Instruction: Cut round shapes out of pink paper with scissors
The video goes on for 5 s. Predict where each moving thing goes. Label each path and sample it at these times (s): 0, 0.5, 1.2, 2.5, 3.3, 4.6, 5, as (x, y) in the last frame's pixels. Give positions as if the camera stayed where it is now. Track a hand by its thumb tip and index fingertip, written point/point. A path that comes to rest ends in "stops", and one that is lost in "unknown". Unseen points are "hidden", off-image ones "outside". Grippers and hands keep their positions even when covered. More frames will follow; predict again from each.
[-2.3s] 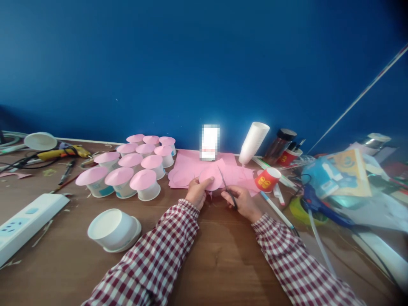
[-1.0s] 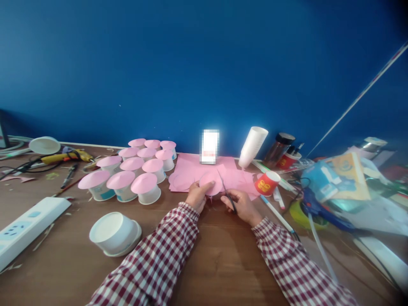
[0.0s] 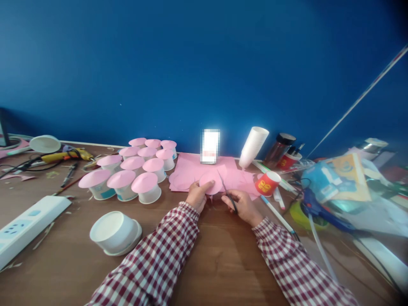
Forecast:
right hand: (222, 198)/(223, 200) (222, 198)/(222, 200) (222, 198)/(224, 201) (222, 197)/(224, 202) (222, 197)/(224, 202) (225, 192)/(225, 194) (224, 194)/(234, 197)

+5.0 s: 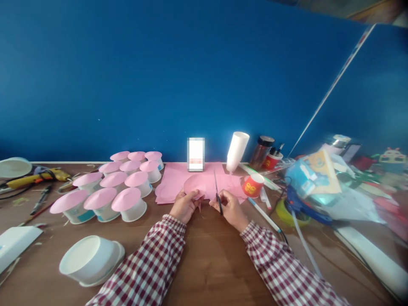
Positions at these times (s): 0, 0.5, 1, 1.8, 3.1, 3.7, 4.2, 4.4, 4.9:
black-handled scissors: (217, 196) (217, 196) (215, 210) (215, 193) (213, 195) stops
round pink paper cutout: (198, 185) (194, 186) (204, 196) (194, 185) stops
left hand: (199, 190)/(195, 190) (197, 187)/(196, 186) (205, 195)/(210, 198) (198, 188)/(196, 188) stops
right hand: (210, 202)/(221, 203) (211, 202)/(220, 201) (206, 215)/(210, 212) (209, 202)/(211, 191) (209, 202)/(209, 196) stops

